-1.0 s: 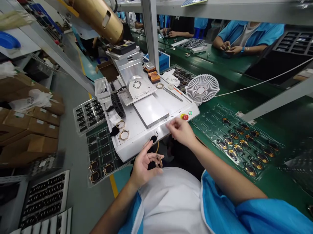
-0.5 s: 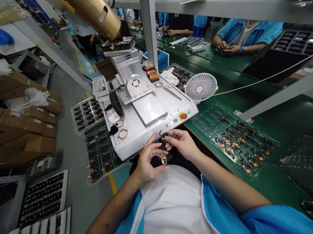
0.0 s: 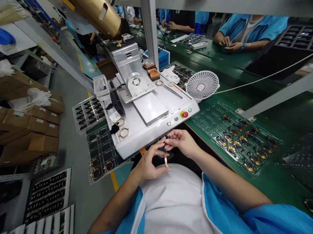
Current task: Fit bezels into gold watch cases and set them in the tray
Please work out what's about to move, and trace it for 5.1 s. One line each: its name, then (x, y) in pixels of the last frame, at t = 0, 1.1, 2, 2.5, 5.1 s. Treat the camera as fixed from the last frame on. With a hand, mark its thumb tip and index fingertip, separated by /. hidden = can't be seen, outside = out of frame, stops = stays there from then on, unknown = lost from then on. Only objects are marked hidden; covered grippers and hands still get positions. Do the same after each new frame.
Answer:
gold watch case: (166, 162) (156, 152) (159, 153) (151, 146) hidden
black watch bezel: (167, 138) (157, 151) (159, 153) (151, 145) hidden
left hand: (170, 171)/(165, 146) (160, 161)/(152, 145) (163, 162)/(154, 147) (154, 151)/(149, 139) (114, 172)/(114, 166)
right hand: (164, 141)/(166, 140) (158, 154)/(164, 148) (155, 155)/(165, 152) (161, 118)/(168, 120) unknown

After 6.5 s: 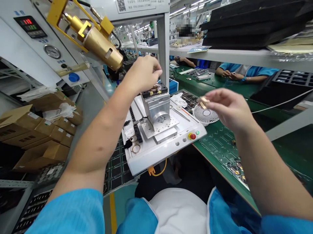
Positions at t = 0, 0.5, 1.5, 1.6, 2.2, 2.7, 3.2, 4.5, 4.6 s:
gold watch case: (203, 103) (205, 147) (180, 166) (178, 166) (174, 171) (183, 175) (174, 177) (172, 175) (173, 178)
black watch bezel: (236, 142) (236, 142) (236, 142) (236, 142) (236, 140) (204, 154) (180, 158) (173, 157) (173, 158)
gold watch case: (142, 116) (157, 87) (150, 85) (150, 85) hidden hidden hidden hidden hidden
left hand: (163, 77)/(158, 77) (158, 94)/(156, 93) (176, 172)/(175, 159) (176, 172)/(176, 159) (176, 173)/(173, 163) (184, 182)/(183, 162) (173, 184)/(175, 158) (178, 189)/(172, 166) (178, 191)/(173, 169)
right hand: (202, 106)/(205, 99) (205, 146)/(205, 144) (181, 176)/(181, 149) (176, 179)/(178, 151) (226, 134)/(235, 141) (206, 152)/(200, 148) (182, 159)/(179, 162) (171, 154)/(170, 154) (170, 157)/(172, 156)

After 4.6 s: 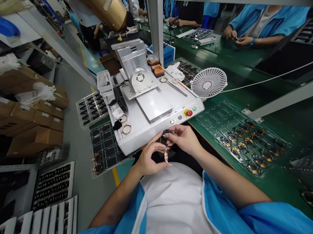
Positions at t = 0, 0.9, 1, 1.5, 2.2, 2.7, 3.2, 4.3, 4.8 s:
gold watch case: (166, 156) (159, 149) (160, 149) (160, 150) (162, 149) (158, 145) (161, 144) hidden hidden
black watch bezel: (166, 137) (161, 148) (162, 148) (163, 149) (163, 148) (159, 146) (161, 144) hidden hidden
left hand: (170, 167)/(165, 148) (162, 160)/(154, 143) (163, 160)/(154, 144) (163, 159)/(154, 144) (164, 158)/(156, 145) (160, 151)/(152, 137) (166, 151)/(152, 132) (164, 151)/(164, 147) (102, 161)/(101, 158)
right hand: (162, 136)/(165, 135) (158, 152)/(166, 145) (159, 152)/(166, 145) (159, 152)/(166, 145) (155, 153)/(166, 150) (168, 104)/(176, 108) (158, 146)/(167, 146) unknown

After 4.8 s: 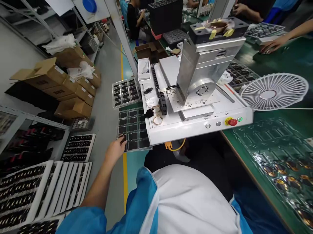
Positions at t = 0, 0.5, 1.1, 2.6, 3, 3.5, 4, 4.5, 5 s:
gold watch case: (217, 25) (217, 25) outside hidden (221, 141) (199, 147) (195, 151) (209, 160) (191, 145)
black watch bezel: outside outside outside outside outside outside outside (215, 142) (199, 136)
gold watch case: (121, 138) (130, 124) hidden (211, 20) (211, 20) hidden hidden hidden hidden
left hand: (125, 140)/(124, 137) (129, 128)/(124, 121) (207, 21)/outside (190, 150)/(191, 147) (200, 150)/(198, 141) (203, 150)/(199, 139) (198, 153)/(194, 142) (211, 174)/(214, 144) (193, 148)/(194, 136)

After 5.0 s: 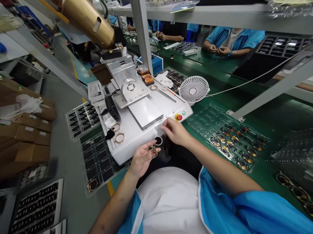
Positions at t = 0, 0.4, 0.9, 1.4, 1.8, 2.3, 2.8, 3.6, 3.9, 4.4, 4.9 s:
gold watch case: (153, 152) (156, 161) (164, 163) (163, 162) (157, 155) (157, 156) (157, 155) (148, 149) (151, 151) (153, 149) (160, 152)
black watch bezel: (158, 141) (150, 138) (163, 140) (166, 143) (158, 153) (158, 155) (158, 154) (148, 147) (151, 150) (153, 149) (160, 152)
left hand: (151, 155)/(155, 142) (161, 169)/(150, 140) (168, 174)/(162, 145) (166, 170)/(158, 143) (160, 163)/(152, 146) (161, 166)/(152, 150) (161, 165)/(152, 149) (151, 155)/(146, 143) (157, 158)/(142, 136) (159, 156)/(144, 137) (163, 159)/(153, 140)
right hand: (160, 127)/(163, 129) (157, 126)/(161, 126) (162, 141)/(161, 140) (163, 145)/(168, 145) (156, 157)/(164, 151) (157, 158)/(163, 151) (156, 156)/(162, 149) (154, 121)/(163, 123) (160, 112)/(167, 115) (152, 149)/(159, 150) (157, 149)/(163, 150)

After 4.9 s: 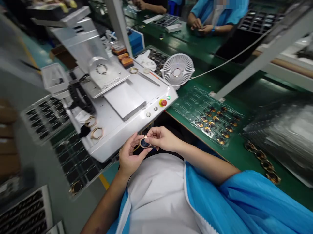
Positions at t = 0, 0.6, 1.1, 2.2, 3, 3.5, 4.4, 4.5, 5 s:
gold watch case: (145, 142) (242, 149) hidden hidden hidden hidden hidden hidden hidden
black watch bezel: (145, 142) (242, 149) hidden hidden hidden hidden hidden hidden hidden
gold watch case: hidden hidden hidden (74, 23) (74, 23) (66, 19) (174, 105) (172, 109) (172, 114)
gold watch case: (76, 187) hidden hidden (75, 191) (77, 167) (3, 95) (69, 7) (71, 9) (65, 14)
left hand: (150, 149)/(136, 132) (153, 143)/(152, 136) (156, 139)/(152, 128) (89, 187)/(81, 182) (76, 176)/(78, 177) (18, 118)/(26, 123) (81, 18)/(79, 29) (81, 17)/(79, 28) (74, 13)/(71, 31)
right hand: (141, 141)/(148, 140) (239, 148)/(240, 149) (252, 157)/(255, 153) (189, 124)/(191, 125) (118, 52)/(115, 42) (79, 38)/(67, 21) (173, 107)/(173, 103) (172, 111)/(171, 106) (175, 116)/(173, 114)

